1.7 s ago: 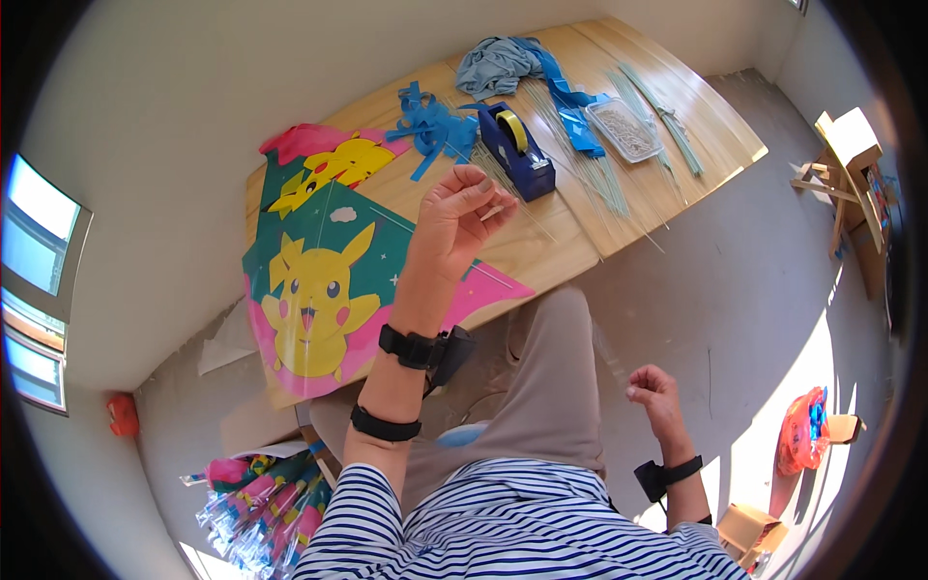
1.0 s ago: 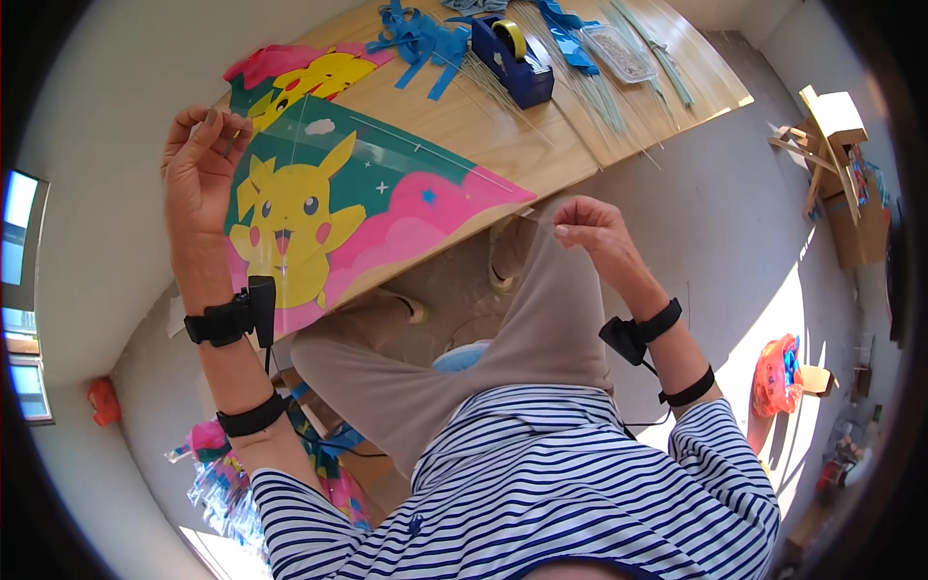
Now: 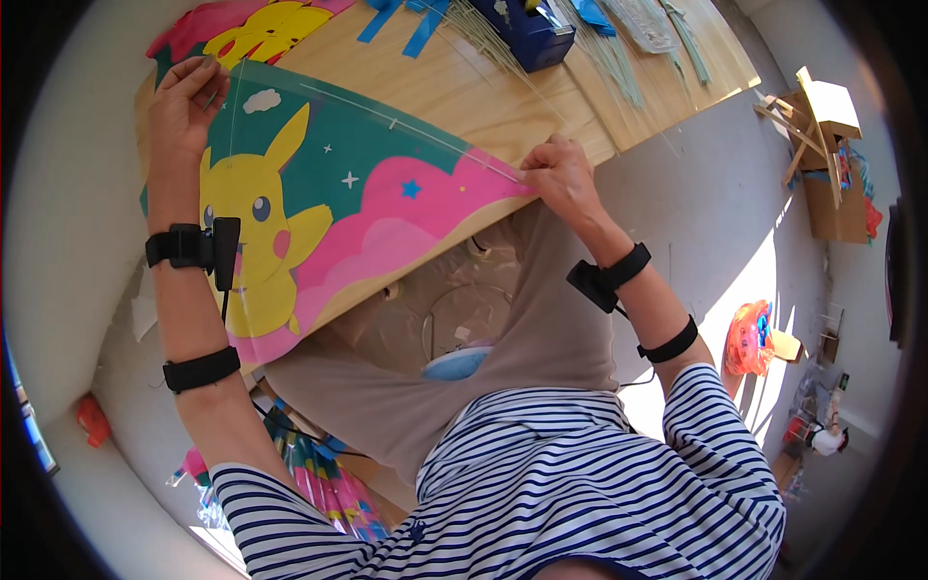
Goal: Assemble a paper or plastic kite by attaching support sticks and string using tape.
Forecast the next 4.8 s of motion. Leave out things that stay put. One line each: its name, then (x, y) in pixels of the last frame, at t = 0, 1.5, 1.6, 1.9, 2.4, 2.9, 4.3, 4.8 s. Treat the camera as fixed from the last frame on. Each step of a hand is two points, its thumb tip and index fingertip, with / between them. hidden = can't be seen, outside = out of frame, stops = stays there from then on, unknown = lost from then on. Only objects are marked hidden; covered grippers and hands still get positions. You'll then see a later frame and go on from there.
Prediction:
long clear tape strip: (384, 113) (392, 117) (389, 115) (392, 118) (395, 122) (397, 123) (400, 122) (414, 126)
left hand: (209, 63)/(202, 59) (263, 67)/(254, 65) (266, 67)/(257, 66) (280, 71)/(272, 72) (288, 76)/(282, 77) (292, 80)/(284, 81) (305, 108)/(297, 83) (302, 103)/(297, 79)
right hand: (518, 175)/(525, 171) (527, 184)/(534, 183) (526, 184)/(534, 183) (527, 185)/(534, 184) (527, 189)/(535, 186) (527, 189)/(536, 186) (527, 183)/(534, 182) (550, 189)/(556, 184)

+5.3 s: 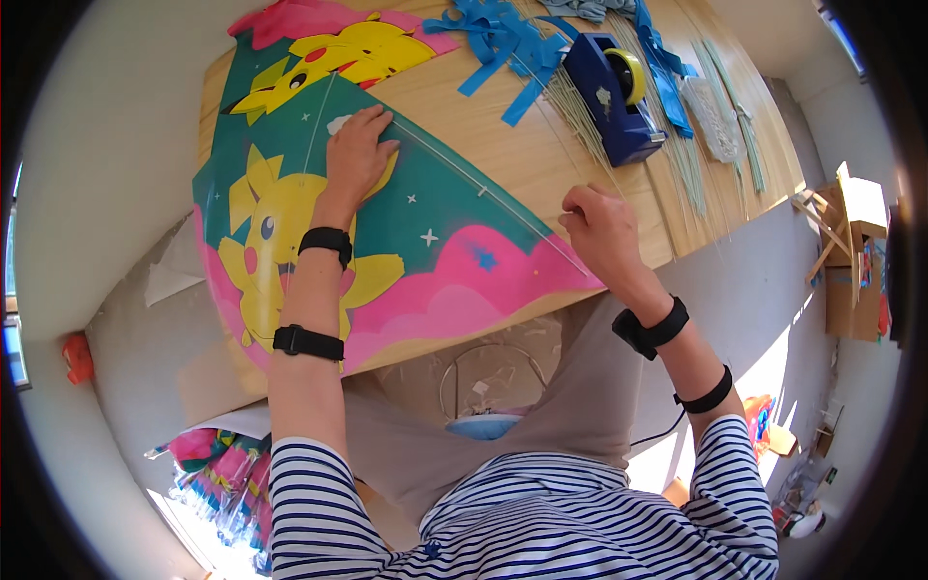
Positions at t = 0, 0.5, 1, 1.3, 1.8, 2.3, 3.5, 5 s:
left hand: (395, 144)/(389, 115) (401, 147)/(397, 116) (402, 146)/(395, 116) (401, 145)/(394, 116) (399, 142)/(392, 114) (446, 195)/(451, 164) (449, 317)/(451, 281) (514, 278)/(506, 227)
right hand: (567, 214)/(570, 215) (416, 122)/(417, 123) (441, 142)/(444, 136) (488, 174)/(490, 172) (506, 184)/(504, 183) (505, 196)/(505, 192) (655, 117)/(657, 113) (522, 183)/(509, 187)

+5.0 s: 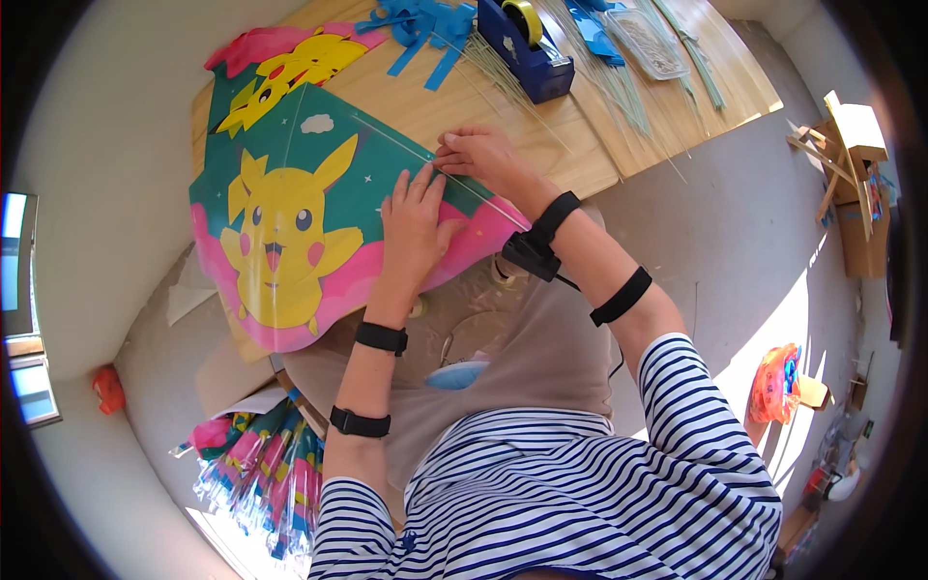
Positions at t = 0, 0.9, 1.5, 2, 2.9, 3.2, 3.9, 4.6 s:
left hand: (457, 223)/(439, 177) (450, 196)/(428, 150) stops
right hand: (447, 137)/(440, 144) (465, 206)/(463, 159) (533, 247)/(525, 198) (523, 243)/(518, 204) (548, 56)/(561, 67) (560, 68)/(565, 78) (562, 87)/(562, 93) (548, 104)/(548, 113)

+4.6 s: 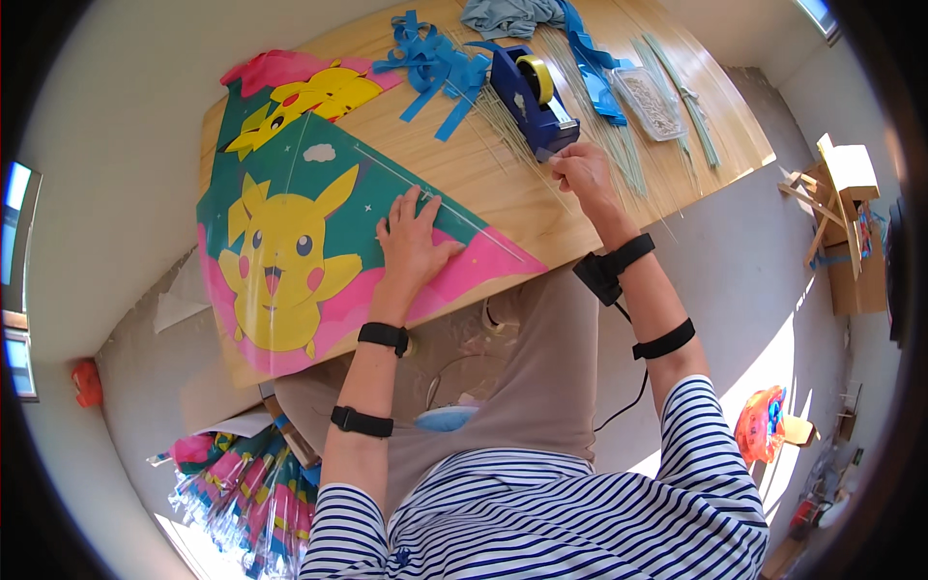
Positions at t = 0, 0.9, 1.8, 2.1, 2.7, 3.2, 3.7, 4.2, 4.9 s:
left hand: (456, 248)/(436, 199) (451, 261)/(434, 225) (462, 263)/(440, 221) (461, 263)/(441, 224) (459, 263)/(443, 214) (457, 264)/(437, 222) stops
right hand: (554, 161)/(553, 169) (445, 186)/(446, 185) (440, 185)/(451, 192) (447, 179)/(449, 176) (441, 195)/(447, 193) (467, 165)/(472, 163) (563, 112)/(572, 118) (571, 107)/(571, 114) (589, 149)/(584, 151)

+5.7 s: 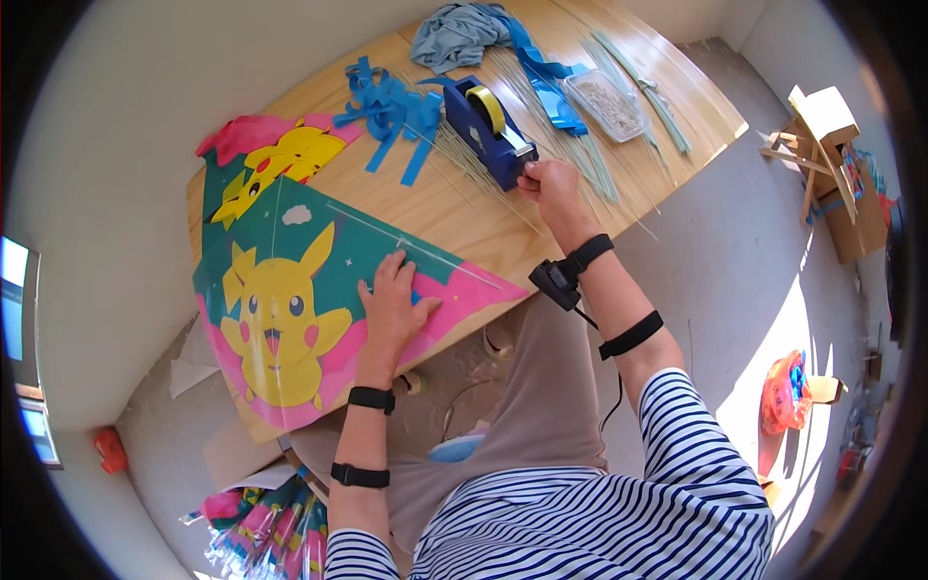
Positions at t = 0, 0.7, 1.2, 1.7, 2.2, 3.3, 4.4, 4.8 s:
Pikachu kite sheet: (319, 296) (319, 296) (319, 296) (319, 296) (319, 296) (319, 296) (316, 321) (305, 289)
left hand: (435, 303)/(411, 267) (426, 306)/(403, 270) (409, 303)/(392, 281) (421, 293)/(400, 273) (425, 291)/(403, 267) (430, 290)/(409, 267) (382, 387)/(361, 373) (426, 254)/(408, 232)
right hand: (528, 164)/(529, 165) (519, 185)/(521, 188) (404, 223)/(406, 227) (405, 225)/(405, 225) (408, 229)/(417, 222) (410, 227)/(412, 223) (458, 153)/(450, 151) (317, 212)/(310, 207)

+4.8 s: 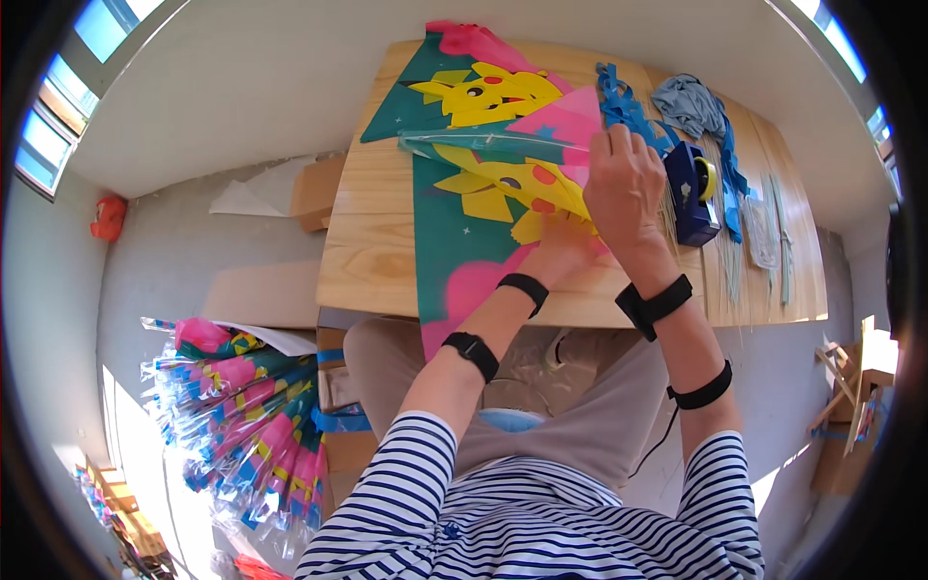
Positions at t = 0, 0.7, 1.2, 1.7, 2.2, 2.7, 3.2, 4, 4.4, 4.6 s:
thin white support stick: hidden hidden hidden hidden hidden hidden hidden (657, 224) (642, 274) (573, 323)
left hand: (603, 250)/(597, 224) (469, 290)/(471, 256) (573, 288)/(581, 260) (457, 284)/(459, 255) (453, 297)/(457, 266) (466, 317)/(474, 283) (469, 324)/(475, 293) (477, 330)/(480, 302) (514, 326)/(514, 298) (561, 332)/(560, 307)
right hand: (605, 160)/(607, 153) (556, 164)/(554, 156) (569, 241)/(568, 225) (549, 308)/(560, 276) (553, 327)/(562, 295) (624, 213)/(625, 201) (637, 217)/(638, 210) (657, 238)/(656, 237) (649, 289)/(651, 294) (598, 352)/(601, 354)

